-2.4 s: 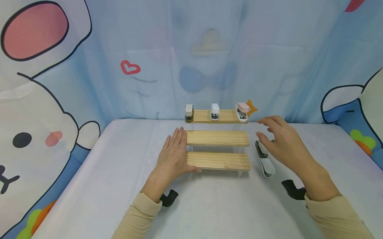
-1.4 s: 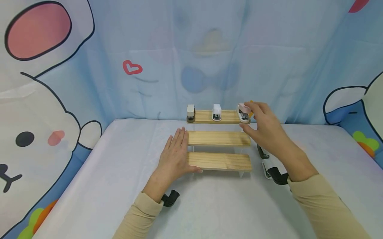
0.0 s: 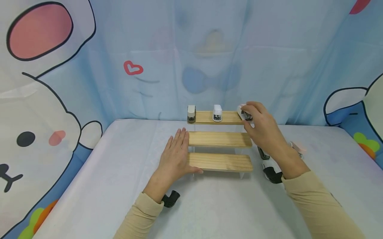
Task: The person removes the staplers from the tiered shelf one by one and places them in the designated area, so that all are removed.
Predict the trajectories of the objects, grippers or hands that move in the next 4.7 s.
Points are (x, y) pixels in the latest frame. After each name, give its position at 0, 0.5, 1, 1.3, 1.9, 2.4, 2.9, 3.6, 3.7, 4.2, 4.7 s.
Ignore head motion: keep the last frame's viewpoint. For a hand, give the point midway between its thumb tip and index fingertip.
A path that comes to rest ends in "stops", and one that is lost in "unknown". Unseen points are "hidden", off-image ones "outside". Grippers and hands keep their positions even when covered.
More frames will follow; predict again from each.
pink and white mini stapler: (245, 114) (252, 114) (260, 118) (265, 121) (275, 130) (282, 140) (290, 148) (289, 156) (289, 158) (287, 164) (287, 168)
right hand: (251, 115) (258, 116) (266, 121) (271, 123) (280, 132) (286, 139) (294, 146) (293, 156) (292, 157) (291, 163) (292, 165)

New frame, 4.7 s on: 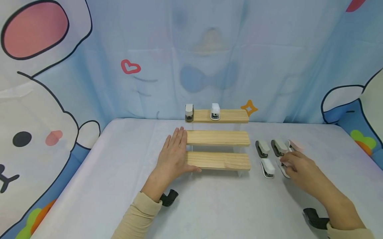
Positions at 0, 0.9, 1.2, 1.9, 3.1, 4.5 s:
right hand: (290, 163) (288, 153) (284, 144) (260, 125) (228, 111) (227, 114)

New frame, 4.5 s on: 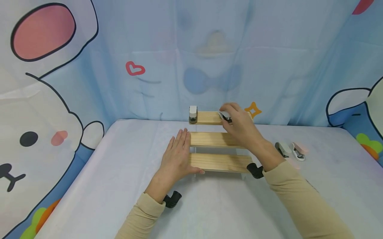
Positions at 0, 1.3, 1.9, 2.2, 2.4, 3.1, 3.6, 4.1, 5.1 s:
white mini stapler: (225, 116) (248, 123) (262, 131) (269, 133) (275, 137) (300, 148) (313, 154) (316, 161) (310, 168)
right hand: (230, 116) (252, 123) (265, 130) (271, 133) (276, 136) (298, 147) (310, 151) (313, 158) (313, 167)

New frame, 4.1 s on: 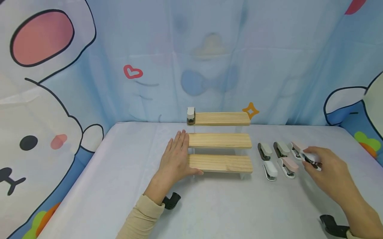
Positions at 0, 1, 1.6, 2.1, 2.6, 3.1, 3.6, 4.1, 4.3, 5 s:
white mini stapler: (311, 160) (305, 167) stops
right hand: (310, 158) (311, 166) (303, 153) (292, 141) (271, 131) (252, 126) (237, 124) (222, 122) (217, 121) (205, 115)

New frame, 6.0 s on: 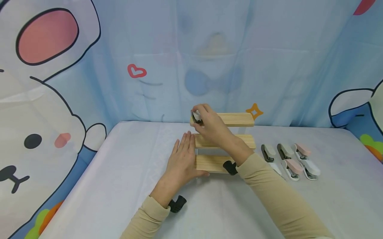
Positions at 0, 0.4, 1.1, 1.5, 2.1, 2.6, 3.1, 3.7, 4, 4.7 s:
grey and cream mini stapler: (197, 117) (196, 117) (200, 118) (207, 118) (219, 119) (229, 123) (241, 128) (256, 136) (263, 140) (276, 156)
right hand: (203, 118) (206, 117) (208, 117) (214, 117) (226, 118) (235, 122) (247, 128) (261, 135) (268, 140) (280, 156)

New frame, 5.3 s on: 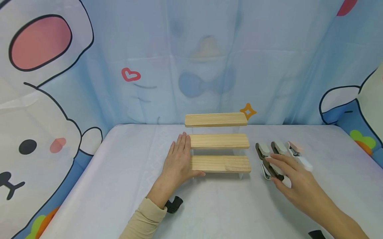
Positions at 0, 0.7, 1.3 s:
grey and cream mini stapler: (274, 169) (274, 185) hidden
right hand: (276, 168) (275, 184) unknown

